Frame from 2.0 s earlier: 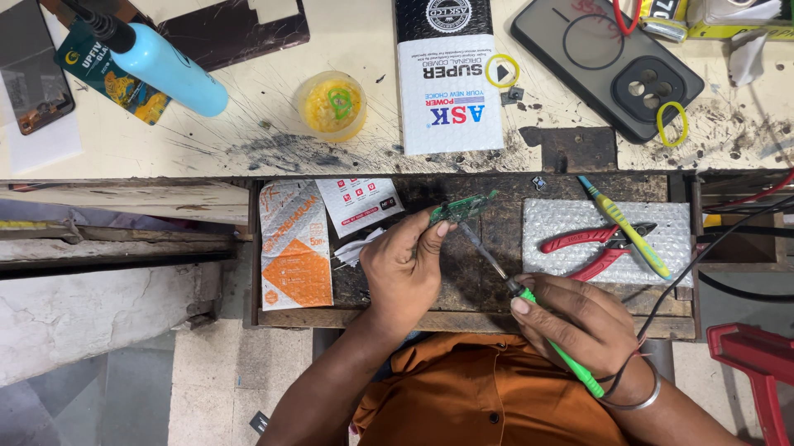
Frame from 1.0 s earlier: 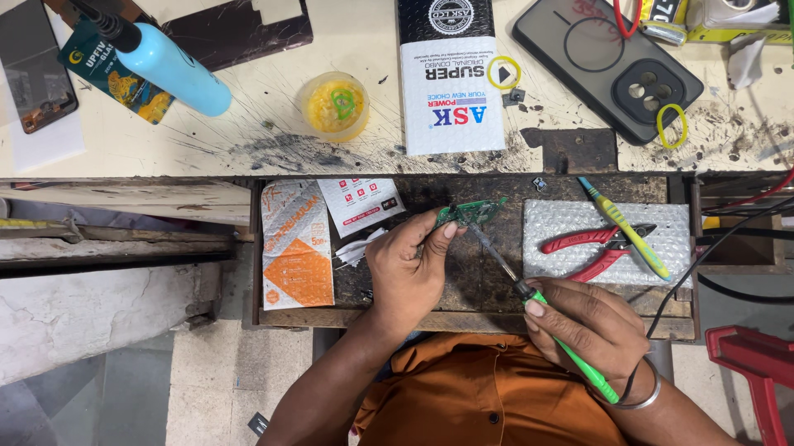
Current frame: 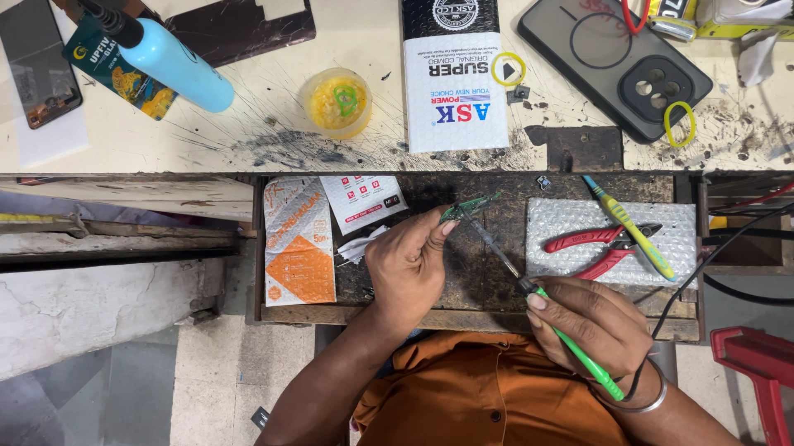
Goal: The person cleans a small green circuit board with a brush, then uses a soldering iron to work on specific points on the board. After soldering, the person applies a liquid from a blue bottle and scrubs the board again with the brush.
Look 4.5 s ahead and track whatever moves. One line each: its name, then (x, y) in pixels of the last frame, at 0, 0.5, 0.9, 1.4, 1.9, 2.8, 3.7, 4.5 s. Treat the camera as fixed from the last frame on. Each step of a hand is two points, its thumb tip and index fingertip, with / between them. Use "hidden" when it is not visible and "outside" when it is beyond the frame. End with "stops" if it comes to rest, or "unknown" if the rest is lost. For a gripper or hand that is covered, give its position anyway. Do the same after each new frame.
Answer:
right hand: (531, 303)/(532, 293) (538, 303)/(546, 291) (529, 306)/(532, 295) (528, 305)/(533, 292) (539, 313)/(546, 303) (537, 312)/(539, 300) (533, 303)/(537, 293) (529, 302)/(530, 290)

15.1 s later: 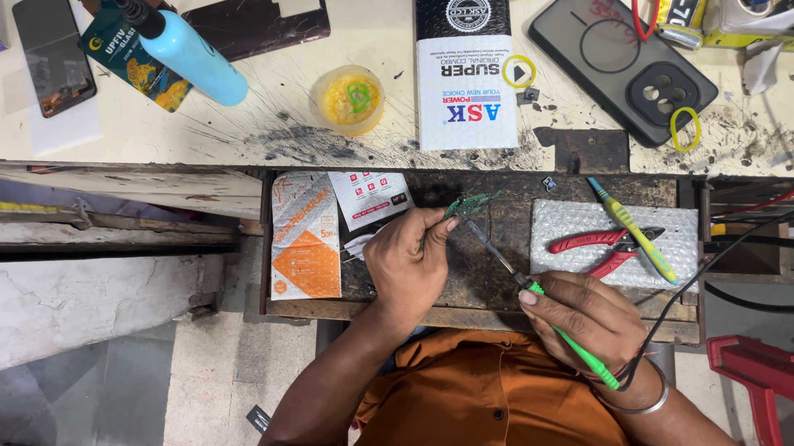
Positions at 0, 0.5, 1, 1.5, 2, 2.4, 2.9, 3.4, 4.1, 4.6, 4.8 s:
small green circuit board: (471, 203) (472, 204) (471, 204) (477, 209) (478, 213) (482, 212) stops
green soldering iron: (542, 304) (545, 304) (545, 305) (544, 311) (548, 316) (556, 317) (562, 317) (559, 314) (568, 317) stops
left hand: (454, 216)/(441, 217) (455, 216)/(441, 219) (453, 217)/(440, 218) (457, 220)/(446, 220) (459, 222)/(446, 222) (463, 222)/(451, 219) (465, 222)/(451, 217) (463, 222)/(451, 219) stops
right hand: (524, 299)/(526, 290) (525, 300)/(527, 290) (523, 300)/(526, 291) (526, 304)/(524, 295) (524, 309)/(527, 298) (532, 309)/(543, 300) (543, 303)/(549, 294) (539, 303)/(545, 292) (547, 306)/(555, 295) stops

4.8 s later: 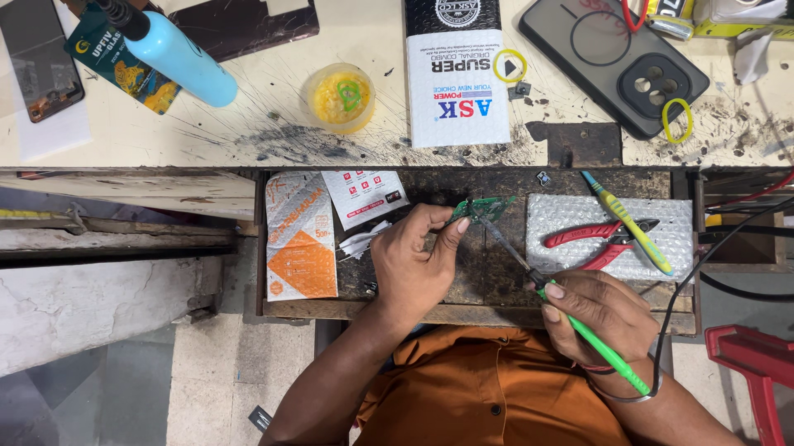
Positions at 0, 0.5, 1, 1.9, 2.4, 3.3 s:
green soldering iron: (564, 306) (559, 308) (585, 310) (567, 306) stops
right hand: (547, 295)/(551, 285) (537, 297)/(545, 286) (574, 303)/(582, 285) (547, 293)/(554, 281) stops

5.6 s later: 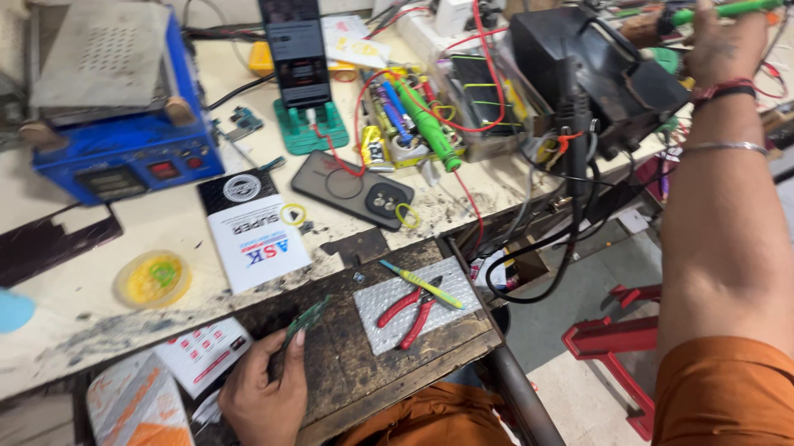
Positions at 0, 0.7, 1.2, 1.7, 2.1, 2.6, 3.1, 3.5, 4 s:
small green circuit board: (308, 317) (349, 320) (362, 320) (367, 324) (367, 327) (368, 328) stops
left hand: (299, 333)/(281, 333) (351, 347)/(346, 338) (363, 349)/(360, 338) (358, 355)/(357, 340) (362, 357)/(358, 345) stops
right hand: outside (405, 355)/(405, 334) (385, 353)/(380, 335) (397, 343)/(381, 340) (400, 341)/(385, 340) (401, 338)/(387, 339) (405, 337)/(388, 341) (403, 339)/(389, 340) (398, 348)/(387, 343)

